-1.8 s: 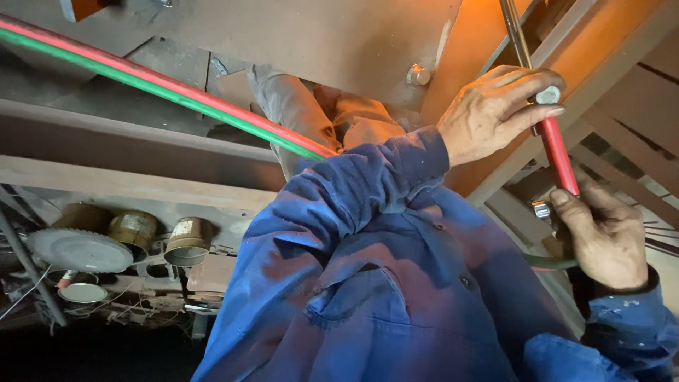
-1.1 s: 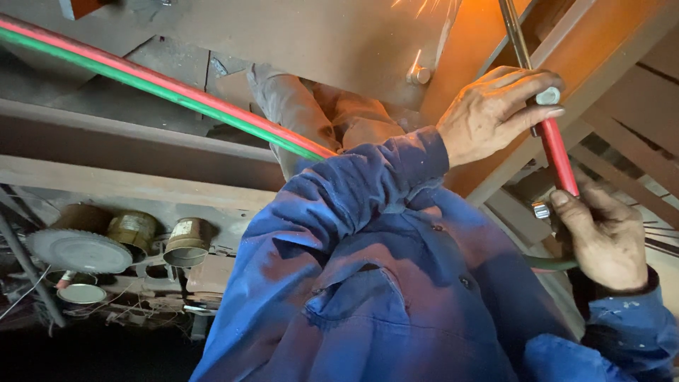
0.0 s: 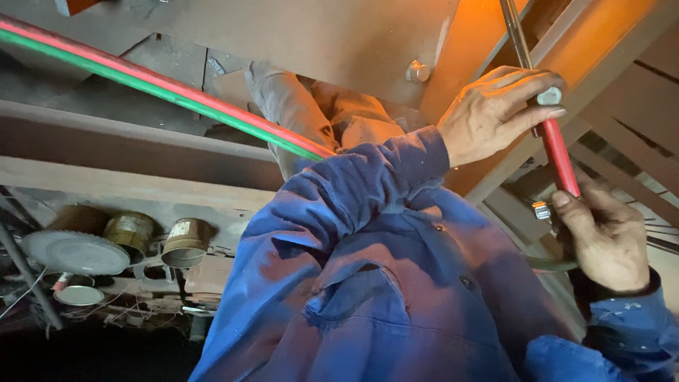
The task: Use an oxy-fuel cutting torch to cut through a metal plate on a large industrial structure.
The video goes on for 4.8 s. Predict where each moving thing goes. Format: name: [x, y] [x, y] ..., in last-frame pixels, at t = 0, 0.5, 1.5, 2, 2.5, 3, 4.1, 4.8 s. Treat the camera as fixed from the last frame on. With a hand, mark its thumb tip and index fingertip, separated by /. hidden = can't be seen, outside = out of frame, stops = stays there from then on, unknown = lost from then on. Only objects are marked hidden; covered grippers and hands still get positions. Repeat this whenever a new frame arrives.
right hand: [559, 200]/[561, 173] [556, 199]/[560, 172] [560, 203]/[563, 176] [561, 201]/[561, 181] [558, 202]/[562, 175] [564, 204]/[562, 186] [563, 203]/[561, 188] [568, 205]/[561, 199]

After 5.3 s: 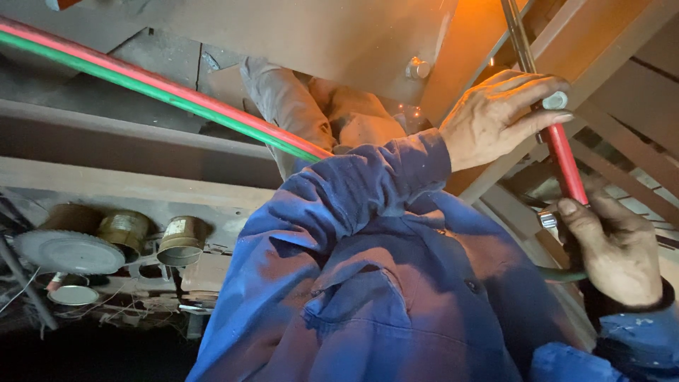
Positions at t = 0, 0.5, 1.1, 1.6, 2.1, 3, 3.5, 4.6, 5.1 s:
right hand: [567, 207]/[560, 198] [568, 207]/[562, 201] [569, 205]/[562, 189] [571, 204]/[564, 194] [571, 207]/[569, 182] [574, 205]/[571, 180] [573, 204]/[573, 189] [572, 203]/[566, 195] [572, 209]/[570, 194]

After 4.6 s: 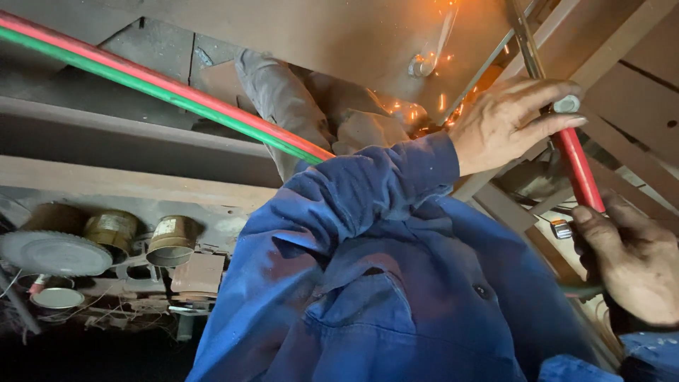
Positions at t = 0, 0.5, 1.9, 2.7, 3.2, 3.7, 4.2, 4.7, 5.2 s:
left hand: [570, 127]/[575, 92] [575, 132]/[582, 99] [573, 133]/[581, 108] [575, 130]/[578, 97] [579, 130]/[582, 97] [580, 131]/[582, 95] [580, 131]/[583, 94] [579, 130]/[581, 94] [578, 128]/[578, 91]
right hand: [581, 211]/[574, 203] [581, 218]/[578, 201] [579, 217]/[580, 191] [576, 216]/[568, 210] [579, 215]/[573, 201] [579, 215]/[571, 212] [581, 215]/[573, 213] [581, 217]/[582, 187] [576, 215]/[583, 179]

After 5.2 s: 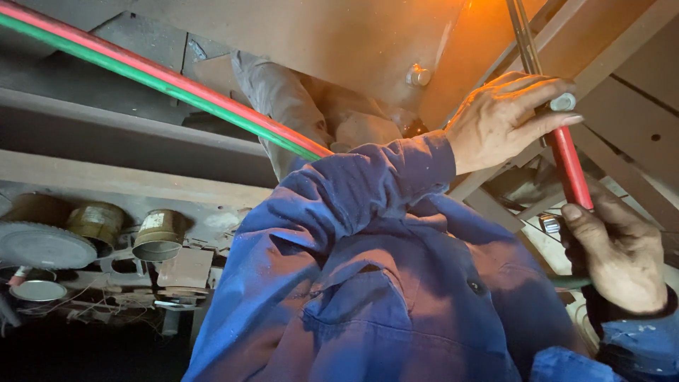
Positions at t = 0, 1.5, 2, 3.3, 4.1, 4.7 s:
right hand: [567, 211]/[574, 176] [574, 209]/[575, 178] [575, 207]/[571, 201] [574, 207]/[568, 203] [573, 208]/[566, 206] [571, 205]/[570, 184]

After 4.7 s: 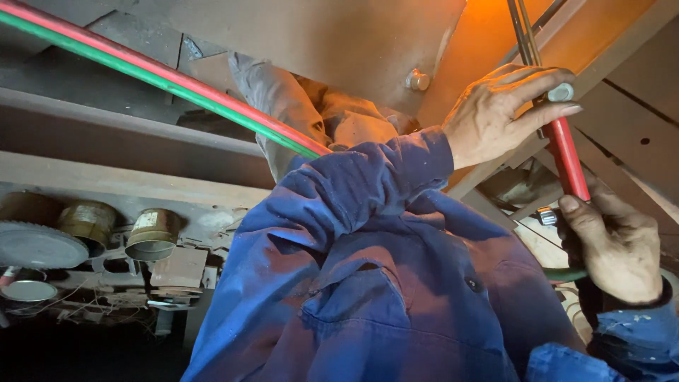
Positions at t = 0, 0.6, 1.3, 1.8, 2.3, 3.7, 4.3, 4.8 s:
oxy-fuel cutting torch with red handle: [559, 127] [558, 130] [558, 130] [553, 128] [554, 131] [561, 135] [580, 139] [561, 143]
left hand: [565, 118]/[566, 81] [564, 118]/[564, 82] [565, 118]/[565, 83] [559, 117]/[561, 83] [561, 117]/[561, 87] [567, 120]/[574, 86] [584, 123]/[595, 84] [566, 131]/[584, 95]
right hand: [566, 203]/[566, 182] [566, 204]/[563, 195] [565, 204]/[558, 201] [559, 200]/[554, 189] [559, 204]/[555, 196] [566, 208]/[568, 182] [578, 216]/[587, 182] [558, 216]/[567, 186]

